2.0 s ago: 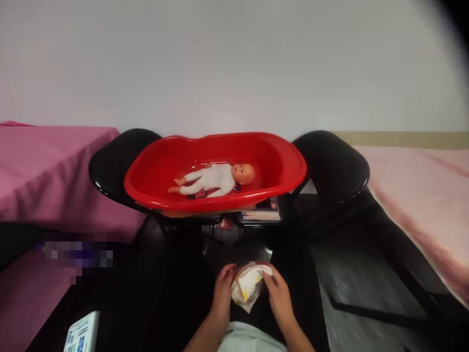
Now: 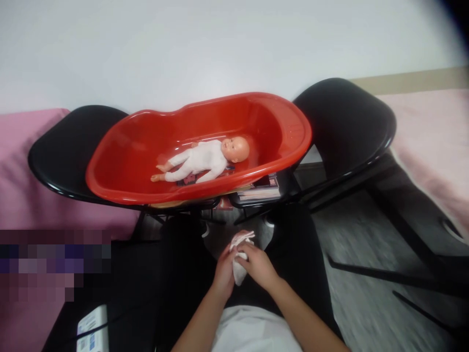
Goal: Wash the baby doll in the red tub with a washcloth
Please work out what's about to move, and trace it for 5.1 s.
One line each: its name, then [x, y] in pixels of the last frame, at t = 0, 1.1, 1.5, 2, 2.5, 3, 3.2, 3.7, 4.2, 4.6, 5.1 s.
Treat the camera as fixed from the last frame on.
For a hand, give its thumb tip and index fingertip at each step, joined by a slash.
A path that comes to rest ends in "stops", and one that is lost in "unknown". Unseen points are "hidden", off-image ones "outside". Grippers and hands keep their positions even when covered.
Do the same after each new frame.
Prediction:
white patterned washcloth: [240, 256] [236, 243] [238, 235] [239, 234] [238, 234] [237, 234] [237, 239] [236, 238] [238, 238] [233, 243] [241, 252]
left hand: [238, 247]/[239, 239] [209, 241]/[206, 229] [216, 239]/[214, 232] [216, 237]/[214, 234] [214, 236]/[214, 235] [214, 235]/[213, 234] [215, 235]/[214, 235] [227, 238]/[226, 238] [237, 245]/[239, 240] [234, 248]/[234, 236] [234, 249]/[239, 242]
right hand: [237, 257]/[234, 252] [262, 234]/[261, 225] [263, 230]/[258, 224] [265, 226]/[260, 222] [262, 228]/[257, 223] [262, 227]/[259, 227] [260, 227]/[260, 227] [244, 239]/[251, 242] [238, 242]/[242, 244] [235, 250]/[239, 246] [238, 247]/[237, 241]

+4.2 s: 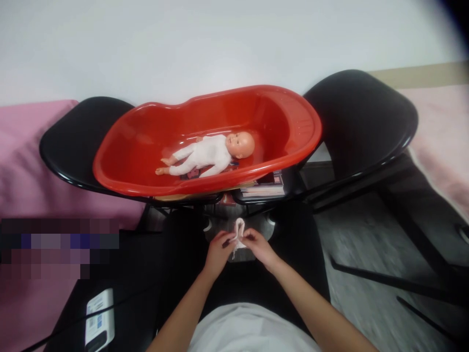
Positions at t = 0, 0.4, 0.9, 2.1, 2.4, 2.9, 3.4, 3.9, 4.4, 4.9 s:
white patterned washcloth: [239, 235] [233, 239] [241, 248] [238, 247] [241, 242] [238, 251] [239, 234] [236, 242] stops
left hand: [237, 241]/[240, 236] [235, 244]/[235, 232] [235, 245]/[239, 238] [235, 242]/[236, 238] [239, 247]/[239, 239] [226, 232]/[226, 235] [230, 230]/[233, 227] [226, 228]/[229, 227] stops
right hand: [239, 238]/[243, 241] [236, 245]/[239, 242] [238, 243]/[237, 237] [235, 245]/[232, 243] [245, 240]/[239, 238] [244, 235]/[238, 235] [245, 231]/[241, 225] [242, 232]/[235, 230] [244, 223]/[239, 228] [244, 223]/[239, 227]

